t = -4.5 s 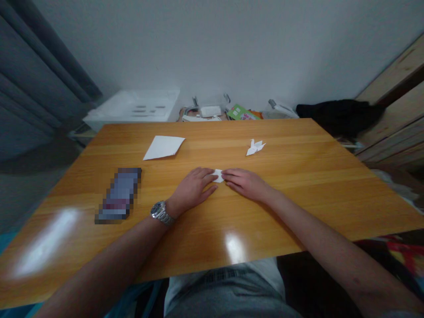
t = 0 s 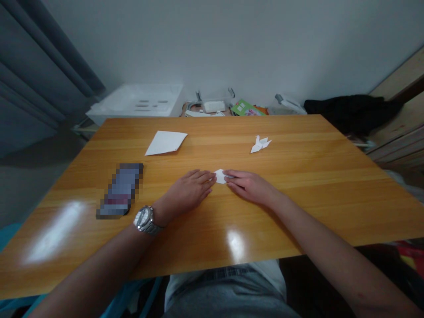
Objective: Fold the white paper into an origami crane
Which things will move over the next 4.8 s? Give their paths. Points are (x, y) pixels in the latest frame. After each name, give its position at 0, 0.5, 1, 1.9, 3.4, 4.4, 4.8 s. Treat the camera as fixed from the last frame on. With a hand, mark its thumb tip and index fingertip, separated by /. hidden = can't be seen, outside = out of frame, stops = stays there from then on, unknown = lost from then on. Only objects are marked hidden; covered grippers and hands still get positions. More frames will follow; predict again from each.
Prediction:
left hand: (211, 190)/(217, 180) (208, 191)/(214, 183) (216, 190)/(219, 175) (217, 187)/(217, 179) (220, 184)/(220, 181) (218, 180)/(216, 181) (219, 178)/(217, 180)

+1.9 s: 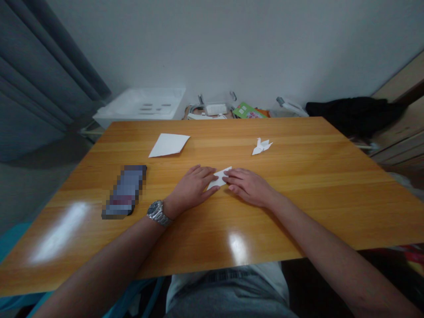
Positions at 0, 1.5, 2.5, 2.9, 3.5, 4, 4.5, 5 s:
left hand: (219, 188)/(219, 180) (222, 185)/(222, 182) (220, 181)/(218, 182) (221, 180)/(219, 181) (221, 180)/(221, 180) (221, 188)/(222, 183) (220, 189)/(223, 182) (215, 188)/(220, 185)

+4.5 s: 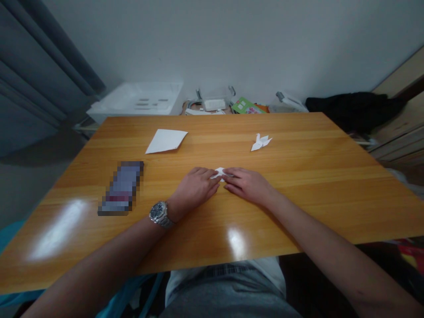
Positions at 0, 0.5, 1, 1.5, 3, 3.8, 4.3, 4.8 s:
right hand: (227, 186)/(222, 180) (233, 183)/(224, 179) (233, 183)/(225, 181) (233, 184)/(224, 181) (229, 178)/(224, 177) (229, 170)/(228, 172) (228, 171)/(226, 171) (227, 181)/(224, 182)

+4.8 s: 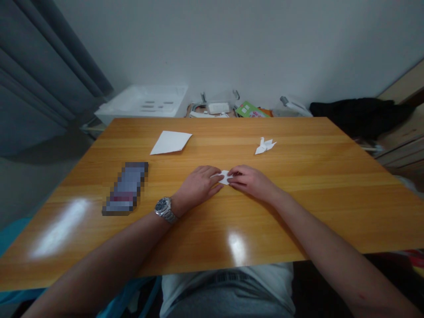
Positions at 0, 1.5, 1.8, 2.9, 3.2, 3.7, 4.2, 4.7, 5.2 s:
left hand: (222, 186)/(224, 179) (222, 178)/(222, 179) (222, 177)/(223, 178) (218, 185)/(225, 179) (215, 186)/(225, 179) stops
right hand: (231, 184)/(227, 185) (230, 179)/(229, 181) (230, 181)/(227, 181) (233, 182)/(222, 179) (231, 185)/(224, 179) (235, 188)/(225, 181) (238, 186)/(228, 181) (235, 192)/(227, 180) (232, 200)/(225, 185)

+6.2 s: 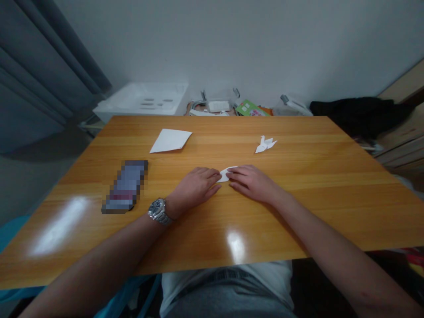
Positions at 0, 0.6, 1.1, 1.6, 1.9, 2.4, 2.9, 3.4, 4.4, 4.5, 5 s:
left hand: (219, 187)/(222, 179) (221, 187)/(225, 181) (223, 183)/(222, 183) (221, 177)/(221, 179) (221, 176)/(221, 178) (219, 184)/(224, 179) (218, 187)/(223, 180) (214, 191)/(220, 181) (217, 190)/(225, 179) (218, 189)/(225, 179) (220, 184)/(223, 178)

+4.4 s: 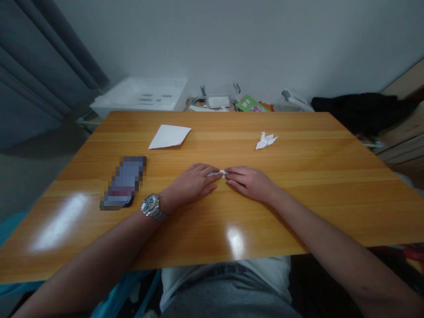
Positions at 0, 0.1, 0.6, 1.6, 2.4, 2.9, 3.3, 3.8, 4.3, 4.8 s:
left hand: (217, 186)/(225, 175) (217, 186)/(225, 175) (219, 181)/(223, 174) (221, 178)/(222, 175) stops

